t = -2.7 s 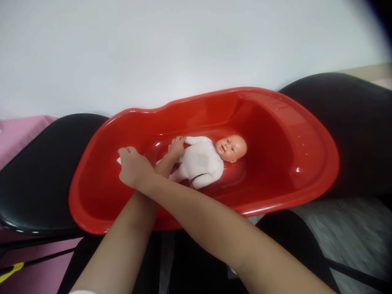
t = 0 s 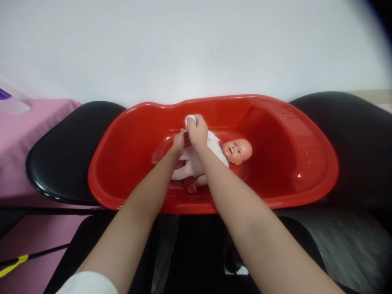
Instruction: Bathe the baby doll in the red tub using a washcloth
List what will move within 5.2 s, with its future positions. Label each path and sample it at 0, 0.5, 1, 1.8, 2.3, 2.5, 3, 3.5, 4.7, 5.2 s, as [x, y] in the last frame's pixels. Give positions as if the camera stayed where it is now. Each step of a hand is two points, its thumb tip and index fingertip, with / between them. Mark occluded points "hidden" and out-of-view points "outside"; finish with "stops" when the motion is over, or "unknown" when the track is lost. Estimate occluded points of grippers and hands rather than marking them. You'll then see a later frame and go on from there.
white washcloth with yellow print: [190, 122] [191, 141] [187, 137] [190, 135] [188, 144] [190, 136] [191, 137] [191, 139] hidden [191, 140]
right hand: [194, 117]/[190, 119] [197, 136]/[195, 131] [190, 138]/[190, 135] [191, 134]/[190, 134] [193, 133]/[193, 125] [204, 133]/[203, 126] [196, 139]/[195, 138] stops

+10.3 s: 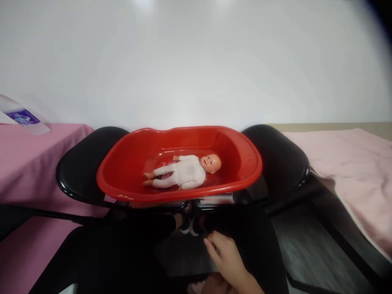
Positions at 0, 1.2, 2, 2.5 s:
white washcloth with yellow print: hidden [213, 213] [194, 195] [197, 195]
left hand: [230, 279]/[237, 276] [195, 218]/[203, 205] [176, 204]/[180, 193] [182, 213]/[183, 207]
right hand: [207, 239]/[211, 250] [221, 201]/[222, 208] [201, 203]/[200, 203] [218, 226]/[214, 220]

